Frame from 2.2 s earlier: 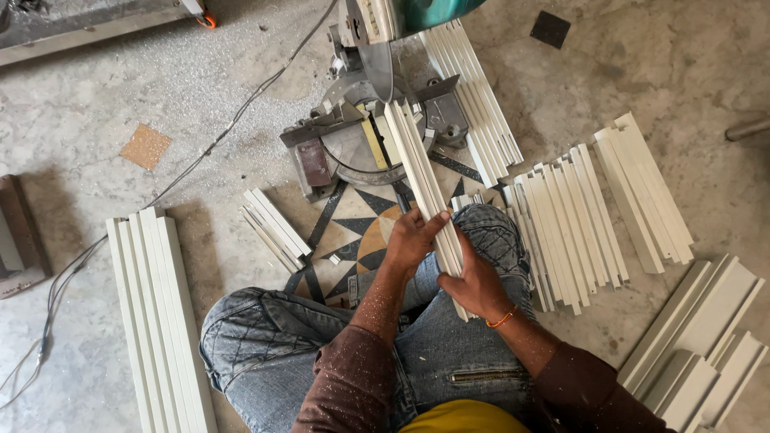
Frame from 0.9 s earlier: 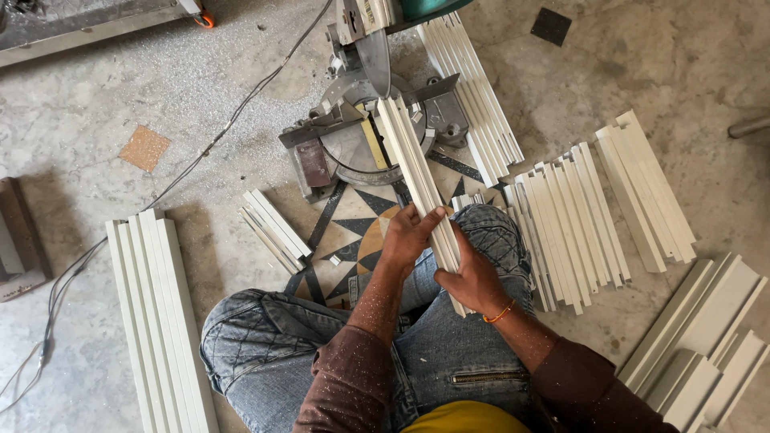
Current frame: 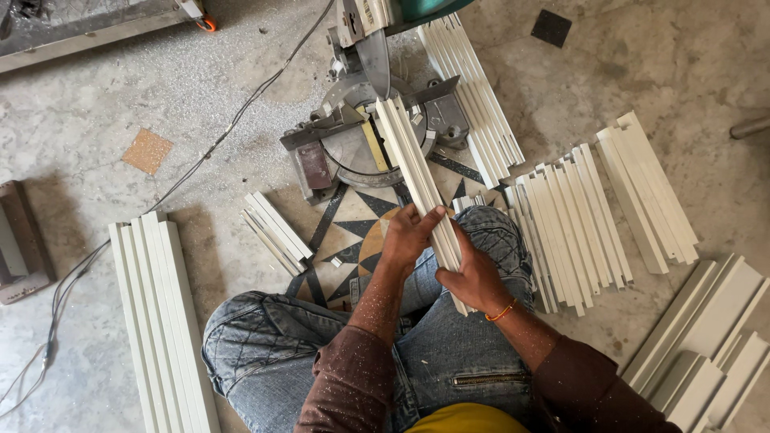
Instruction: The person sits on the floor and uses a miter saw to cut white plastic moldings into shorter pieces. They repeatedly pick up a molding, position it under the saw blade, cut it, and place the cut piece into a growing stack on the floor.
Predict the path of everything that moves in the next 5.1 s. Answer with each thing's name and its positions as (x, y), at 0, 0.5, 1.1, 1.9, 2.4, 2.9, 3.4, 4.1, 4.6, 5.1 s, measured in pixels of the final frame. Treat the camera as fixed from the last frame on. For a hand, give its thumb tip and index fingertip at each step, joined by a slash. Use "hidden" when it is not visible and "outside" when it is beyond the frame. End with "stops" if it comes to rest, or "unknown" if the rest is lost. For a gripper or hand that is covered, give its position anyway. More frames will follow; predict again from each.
white plastic molding (first piece): (427, 206) (430, 200) (395, 236) (415, 273) (378, 263) (654, 223) (636, 208) (624, 211) stops
left hand: (441, 207)/(437, 211) (444, 206)/(440, 209) (413, 235)/(411, 234) (401, 251)/(406, 237) (445, 319)/(456, 280) (566, 286)/(559, 256) (555, 289)/(551, 279) stops
right hand: (441, 272)/(453, 216) (443, 270)/(454, 215) (426, 307)/(426, 240) (468, 299)/(429, 275) (496, 309)/(466, 277) (637, 277)/(655, 263) (640, 258)/(663, 242) (641, 246)/(647, 240) (645, 267)/(661, 266) (654, 255)/(667, 258)

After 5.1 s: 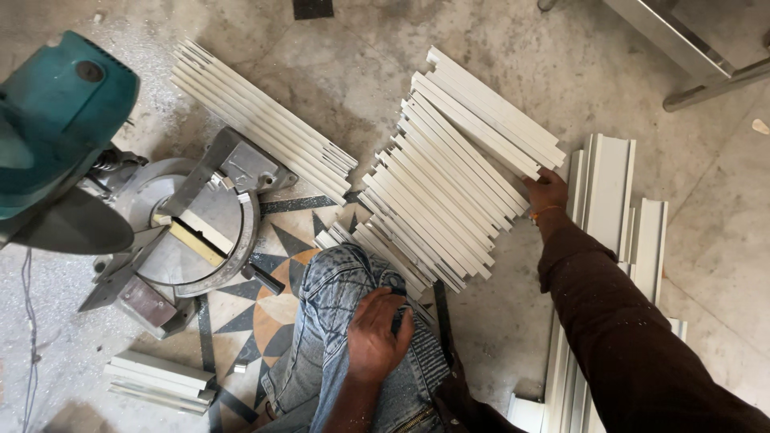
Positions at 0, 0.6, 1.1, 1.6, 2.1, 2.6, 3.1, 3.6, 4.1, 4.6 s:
white plastic molding (second piece): (480, 127) (461, 58) (409, 370) (221, 424) (245, 386) (219, 339) (210, 336) stops
left hand: (406, 308)/(400, 301) (403, 305)/(397, 294) (410, 393)/(353, 302) (196, 369)/(210, 352) (210, 334)/(231, 327) (218, 310)/(239, 302) (228, 322)/(242, 307) stops
right hand: (522, 173)/(536, 168) (496, 58)/(527, 19) (512, 324)/(437, 259) outside/(211, 372) (274, 418)/(261, 354) (270, 390)/(241, 331) (264, 385)/(240, 320) stops

